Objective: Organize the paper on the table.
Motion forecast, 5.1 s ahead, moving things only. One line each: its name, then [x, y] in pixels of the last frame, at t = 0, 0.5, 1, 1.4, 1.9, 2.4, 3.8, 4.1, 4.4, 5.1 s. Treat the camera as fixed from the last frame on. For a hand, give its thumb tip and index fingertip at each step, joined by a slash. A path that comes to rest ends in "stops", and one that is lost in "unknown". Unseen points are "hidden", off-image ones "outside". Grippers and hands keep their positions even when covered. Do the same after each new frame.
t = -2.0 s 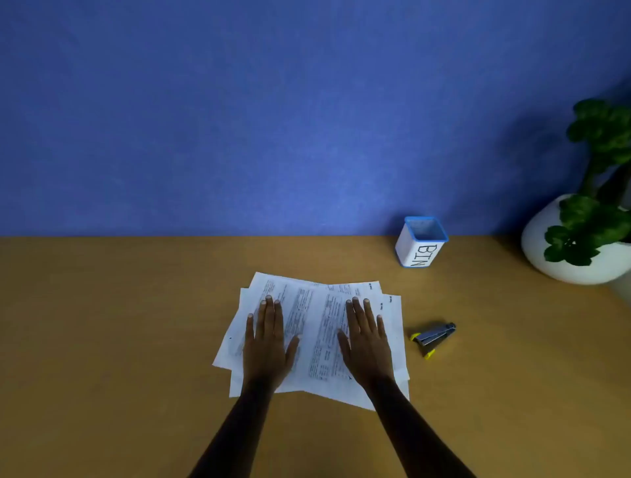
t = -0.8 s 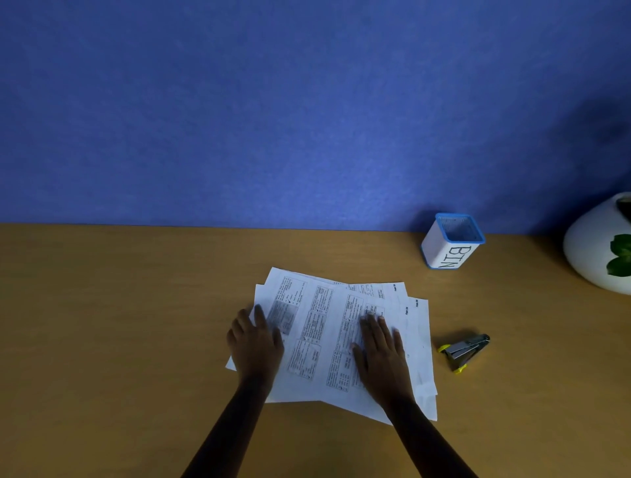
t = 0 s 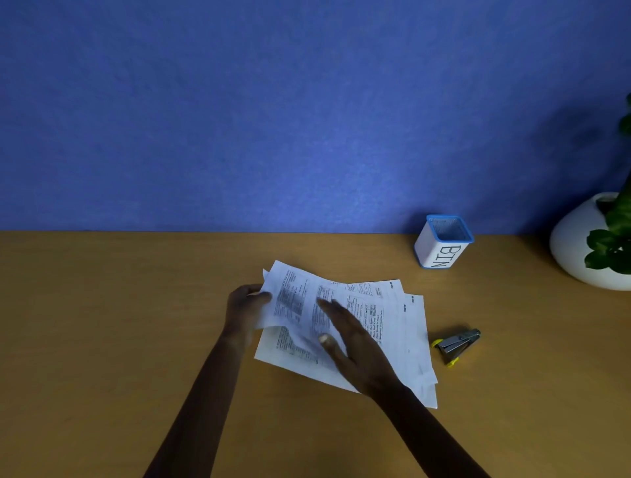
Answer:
stack of printed paper sheets: [345, 330] [346, 331] [356, 291] [370, 283] [318, 287] [342, 309] [348, 287] [361, 299] [367, 296] [362, 307]
left hand: [268, 298]/[269, 291] [276, 260]/[281, 257] [279, 264]/[265, 238] [320, 238]/[308, 199] [304, 214]/[307, 207] [352, 232]/[361, 207] [318, 206]/[334, 193] [315, 206]/[333, 194] [316, 200]/[327, 190] [351, 202]/[365, 205]
right hand: [313, 333]/[317, 293] [352, 294]/[338, 274] [400, 239]/[391, 227] [443, 222]/[440, 207] [475, 202]/[472, 183] [348, 230]/[358, 196] [413, 215]/[418, 195] [425, 226]/[425, 218] [423, 241]/[420, 234] [358, 234]/[385, 188]

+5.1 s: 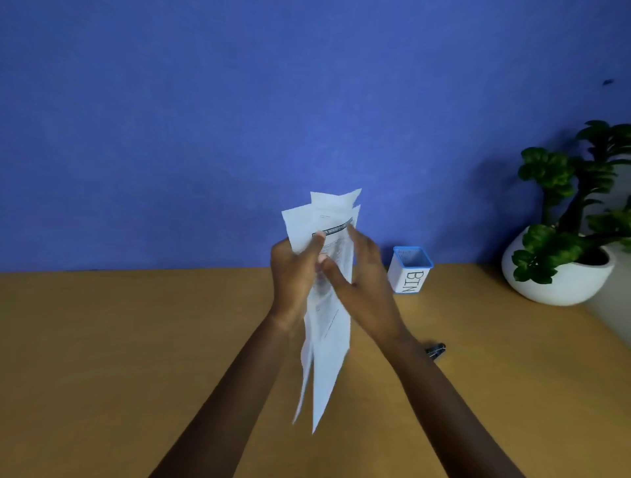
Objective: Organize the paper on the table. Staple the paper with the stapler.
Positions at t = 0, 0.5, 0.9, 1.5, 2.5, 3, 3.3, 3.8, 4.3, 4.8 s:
stack of printed paper sheets: [327, 306] [337, 311] [341, 304] [329, 304] [303, 290] [309, 289] [311, 289] [318, 282] [330, 274] [322, 281]
metal stapler with yellow ends: [435, 352] [435, 352] [435, 352] [435, 352] [409, 364] [403, 367] [365, 307] [338, 275] [343, 275] [342, 279]
left hand: [317, 230]/[328, 231] [334, 226]/[341, 215] [343, 227]/[323, 180] [321, 241]/[309, 235] [293, 248]/[291, 243] [299, 246]/[297, 240] [304, 246]/[301, 242] [313, 243]/[316, 239] [317, 244]/[319, 237] [320, 245]/[312, 239]
right hand: [323, 252]/[341, 219] [367, 235]/[360, 229] [358, 230]/[354, 228] [362, 232]/[359, 228] unknown

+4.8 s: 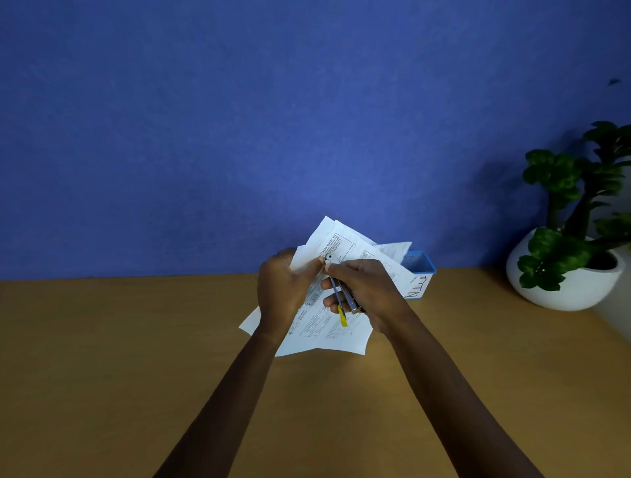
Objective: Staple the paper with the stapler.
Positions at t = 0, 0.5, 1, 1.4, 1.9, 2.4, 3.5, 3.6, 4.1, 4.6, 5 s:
stack of printed paper sheets: [320, 291] [321, 299] [325, 298] [344, 291] [318, 291] [312, 295] [315, 284] [320, 291] [319, 299] [322, 311] [315, 316]
metal stapler with yellow ends: [341, 290] [345, 291] [367, 269] [338, 292] [336, 289] [332, 290] [337, 285] [341, 284] [330, 258] [320, 265] [360, 281]
left hand: [318, 253]/[311, 247] [322, 251]/[308, 247] [312, 249]/[299, 246] [312, 253]/[313, 243] [316, 253]/[319, 254] [313, 252]/[317, 272] [307, 240]/[306, 237] [308, 241]/[306, 239] [306, 236]/[306, 238] [307, 242]/[303, 246] [300, 253]/[294, 254]
right hand: [326, 263]/[323, 275] [327, 261]/[326, 274] [353, 239]/[351, 259] [323, 267]/[318, 283] [321, 257]/[317, 268] [320, 253]/[309, 260] [333, 255]/[324, 266] [332, 251]/[333, 255] [321, 250]/[323, 232] [328, 269]/[320, 258] [351, 281]/[353, 276]

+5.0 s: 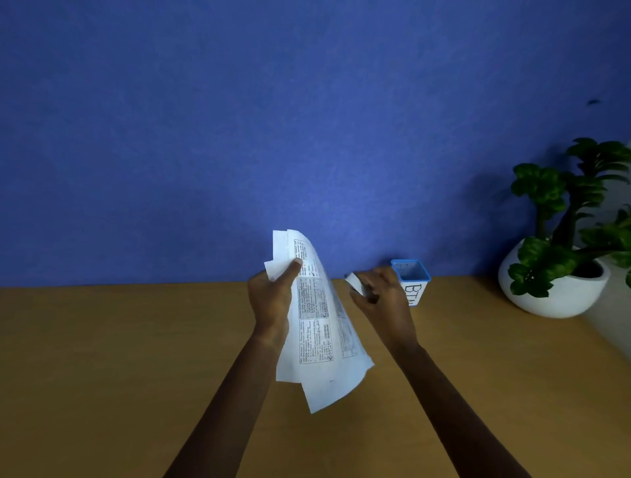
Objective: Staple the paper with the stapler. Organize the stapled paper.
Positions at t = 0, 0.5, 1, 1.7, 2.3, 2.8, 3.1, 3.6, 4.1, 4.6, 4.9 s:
stack of printed paper sheets: [315, 320] [313, 324] [317, 325] [328, 323] [339, 310] [330, 311] [323, 326] [310, 321] [320, 342] [327, 329] [328, 344]
metal stapler with yellow ends: [359, 286] [403, 378] [411, 382] [436, 409] stops
left hand: [301, 260]/[296, 261] [292, 264]/[291, 264] [295, 265]/[291, 260] [307, 259]/[313, 269] [328, 252]/[326, 238] [334, 260]/[319, 236] [327, 254]/[320, 245] [323, 248]/[314, 239] [330, 251]/[329, 244] [335, 254]/[338, 250] [331, 250]/[333, 245]
right hand: [349, 287]/[351, 283] [398, 366]/[399, 374] [404, 369]/[405, 377] [337, 270]/[332, 286] [344, 267]/[330, 264] [347, 251]/[337, 240] [358, 227]/[359, 198] [327, 253]/[329, 251] [334, 265]/[343, 256] stops

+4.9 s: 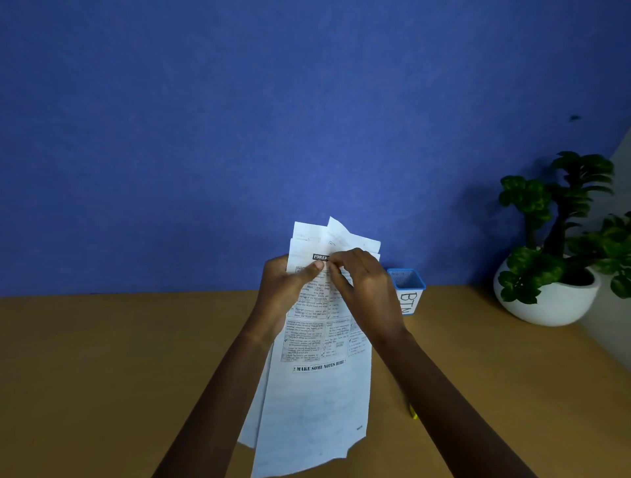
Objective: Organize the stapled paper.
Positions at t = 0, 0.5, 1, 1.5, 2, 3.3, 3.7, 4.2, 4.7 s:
stack of printed paper sheets: [320, 345] [315, 339] [315, 339] [307, 329] [302, 337] [338, 355] [322, 375] [324, 382] [326, 387]
left hand: [323, 256]/[325, 252] [326, 257]/[327, 251] [325, 254]/[325, 249] [329, 253]/[331, 248] [326, 255]/[332, 253] [307, 285]/[313, 281] [299, 307]/[299, 307] [297, 328]/[296, 325] [326, 350]/[330, 341]
right hand: [331, 269]/[333, 264] [333, 266]/[340, 263] [331, 271]/[334, 267] [331, 252]/[340, 249] [325, 257]/[338, 253] [340, 280]/[338, 286] [330, 330]/[332, 336] [332, 367]/[337, 372] [331, 359]/[332, 364]

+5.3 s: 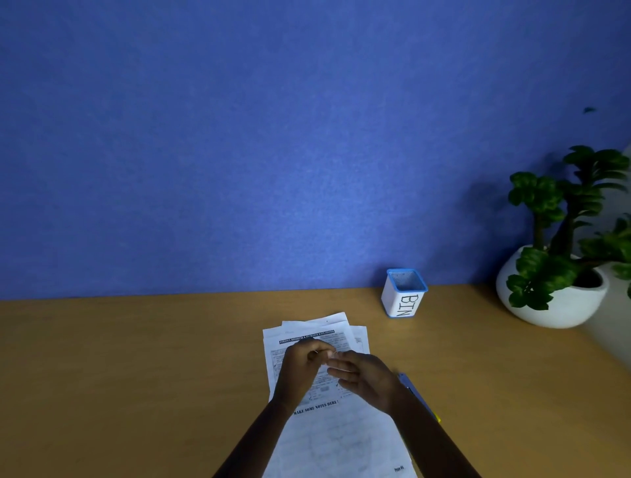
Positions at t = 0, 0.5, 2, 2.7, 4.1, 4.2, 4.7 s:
stack of printed paper sheets: [321, 397] [321, 397] [321, 397] [321, 397] [322, 384] stops
left hand: [327, 349]/[332, 350] [330, 352]/[333, 352] [322, 347]/[320, 330] [298, 369]/[290, 351] [296, 393]/[275, 393] [298, 393]/[282, 394] [297, 396]/[279, 387]
right hand: [334, 356]/[326, 354] [335, 360]/[329, 362] [377, 322]/[371, 328] [429, 268]/[424, 276] [347, 388]/[373, 365] stops

